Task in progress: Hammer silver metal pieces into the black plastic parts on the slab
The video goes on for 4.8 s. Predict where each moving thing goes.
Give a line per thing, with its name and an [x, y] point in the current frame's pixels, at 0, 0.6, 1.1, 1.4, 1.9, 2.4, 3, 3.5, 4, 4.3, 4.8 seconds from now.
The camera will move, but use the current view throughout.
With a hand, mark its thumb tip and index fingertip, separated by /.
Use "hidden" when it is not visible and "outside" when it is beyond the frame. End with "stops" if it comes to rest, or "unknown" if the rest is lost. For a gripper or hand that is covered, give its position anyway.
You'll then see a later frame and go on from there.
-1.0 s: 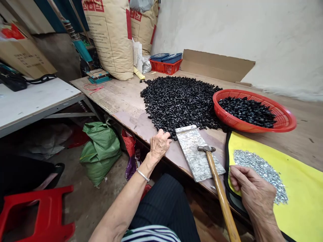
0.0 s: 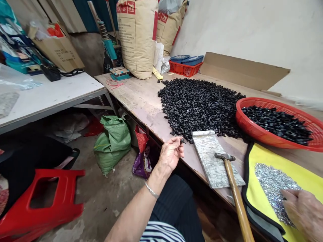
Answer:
small black plastic part: [182, 141] [191, 154] [196, 157] [205, 171] [206, 180] [212, 182] [213, 183] [214, 183] [210, 179] [211, 181] [214, 186]
tiny silver metal piece: hidden hidden [315, 215] [268, 194] [221, 184] [216, 181] [216, 182] hidden hidden hidden hidden
left hand: [181, 138]/[181, 138] [191, 155]/[190, 150] [196, 157]/[192, 155] [206, 167]/[203, 166] [209, 173]/[206, 168] [213, 175]/[210, 174] [213, 174]/[211, 178] [217, 185]/[213, 180] [211, 180]/[207, 177] [214, 182]/[210, 179] [218, 187]/[213, 184]
right hand: [283, 194]/[284, 198] [297, 202]/[299, 200] [315, 203]/[311, 204] [266, 195]/[267, 194] [222, 182]/[221, 187] [220, 180]/[214, 178] [222, 182]/[218, 182] [219, 184]/[217, 184] [212, 180]/[213, 178] [213, 182]/[215, 183] [218, 188]/[219, 187]

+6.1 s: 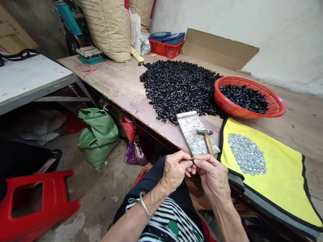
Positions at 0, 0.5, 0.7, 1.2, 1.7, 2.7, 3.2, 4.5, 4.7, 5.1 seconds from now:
wooden-handled hammer: [211, 153] [216, 167] [213, 170] [221, 167] [210, 168] [228, 171] [223, 171] [212, 169] [211, 167] [211, 157]
small black plastic part: [193, 159] [191, 154] [191, 150] [191, 148] [190, 147] [190, 149] [190, 149] [186, 148] [181, 147] [186, 157]
left hand: [193, 161]/[192, 162] [193, 154]/[189, 153] [193, 150]/[189, 149] [191, 148]/[189, 147] [190, 148]/[189, 148] [192, 147]/[188, 148] [192, 147]/[188, 148] [188, 147]/[185, 148] [182, 149]/[180, 149] [185, 160]/[181, 159]
right hand: [194, 159]/[197, 159] [209, 154]/[211, 152] [206, 156]/[211, 153] [214, 166]/[215, 172] [211, 171]/[210, 163] [222, 175]/[226, 159] [219, 174]/[223, 159] [208, 159]/[209, 151] [207, 156]/[206, 151] [190, 156]/[184, 154]

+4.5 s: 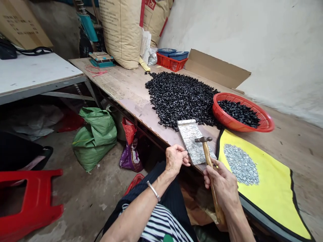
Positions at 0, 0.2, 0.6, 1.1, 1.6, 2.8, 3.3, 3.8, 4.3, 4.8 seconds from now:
wooden-handled hammer: [211, 172] [210, 171] [213, 155] stops
small black plastic part: [186, 152] [183, 150] [187, 159] [184, 160] [182, 164] hidden hidden hidden hidden hidden
small black plastic part: hidden hidden hidden hidden hidden hidden [174, 141] [180, 143] [188, 144] [189, 151]
tiny silver metal piece: hidden hidden hidden hidden hidden hidden hidden hidden [226, 156] [193, 157]
left hand: [188, 152]/[185, 152] [183, 152]/[181, 152] [186, 161]/[183, 161] [183, 161]/[179, 160] [180, 165]/[179, 164] [168, 125]/[167, 126] [168, 129]/[167, 127] [178, 141]/[177, 141] [190, 147]/[190, 141] [190, 151]/[185, 145]
right hand: [207, 164]/[207, 157] [206, 162]/[204, 157] [191, 159]/[185, 157] [190, 160]/[185, 158] [183, 164]/[185, 171] [238, 156]/[238, 157] [236, 159]/[235, 163] [247, 160]/[243, 161] [226, 157]/[226, 158] [195, 157]/[195, 158]

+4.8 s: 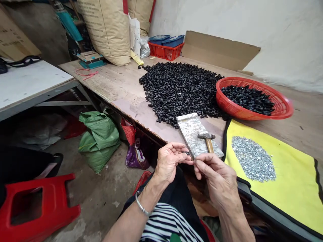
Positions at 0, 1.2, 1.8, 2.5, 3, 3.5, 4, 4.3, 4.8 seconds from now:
wooden-handled hammer: [211, 151] [211, 151] [211, 151] [217, 170] [223, 182] [221, 176] [231, 173] [225, 171] [221, 173]
small black plastic part: [190, 155] [188, 157] [194, 164] [191, 154] stops
left hand: [190, 154]/[184, 147] [192, 158]/[186, 157] [198, 166]/[195, 165] [195, 155]/[189, 154] [195, 156]/[190, 153] stops
right hand: [197, 160]/[197, 160] [189, 157]/[190, 155] [196, 163]/[198, 164] [211, 165]/[214, 162] [214, 168]/[213, 169] [223, 182]/[220, 174] [231, 186]/[232, 169] [226, 184]/[227, 168] [225, 185]/[226, 168]

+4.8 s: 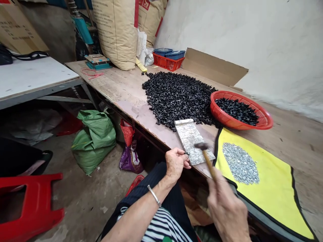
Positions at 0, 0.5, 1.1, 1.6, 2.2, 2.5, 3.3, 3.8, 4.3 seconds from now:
wooden-handled hammer: [212, 173] [209, 171] [211, 164] [205, 149] stops
small black plastic part: hidden hidden hidden hidden hidden hidden [178, 137] [187, 145] [187, 149]
tiny silver metal piece: hidden hidden hidden hidden hidden hidden hidden [207, 151] [191, 150]
left hand: [190, 155]/[187, 155] [189, 154]/[186, 155] [184, 153]/[180, 152] [188, 154]/[184, 153] [158, 129]/[159, 128] [162, 123]/[160, 120] [178, 136]/[175, 136] [187, 144]/[184, 145] [186, 148]/[185, 148]
right hand: [215, 181]/[217, 166] [209, 176]/[209, 166] [210, 159]/[208, 159] [189, 153]/[185, 157] [239, 144]/[240, 146] [237, 159]/[233, 162] [243, 159]/[239, 161] [212, 154]/[210, 155] [193, 149]/[192, 150]

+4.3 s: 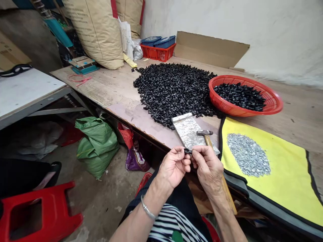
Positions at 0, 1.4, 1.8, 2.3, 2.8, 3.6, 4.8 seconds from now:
small black plastic part: [187, 151] [185, 157] [183, 159] [187, 163] [190, 163] [184, 152] [186, 148]
left hand: [186, 150]/[184, 150] [185, 153]/[184, 155] [183, 155]/[182, 157] [187, 161]/[187, 161] [191, 165]/[189, 163] [185, 153]/[182, 153] [188, 148]/[185, 149]
right hand: [193, 151]/[193, 152] [189, 155]/[190, 153] [186, 158]/[188, 159] [188, 163]/[191, 164] [191, 164]/[193, 165] [210, 164]/[213, 162] [216, 174]/[214, 164]

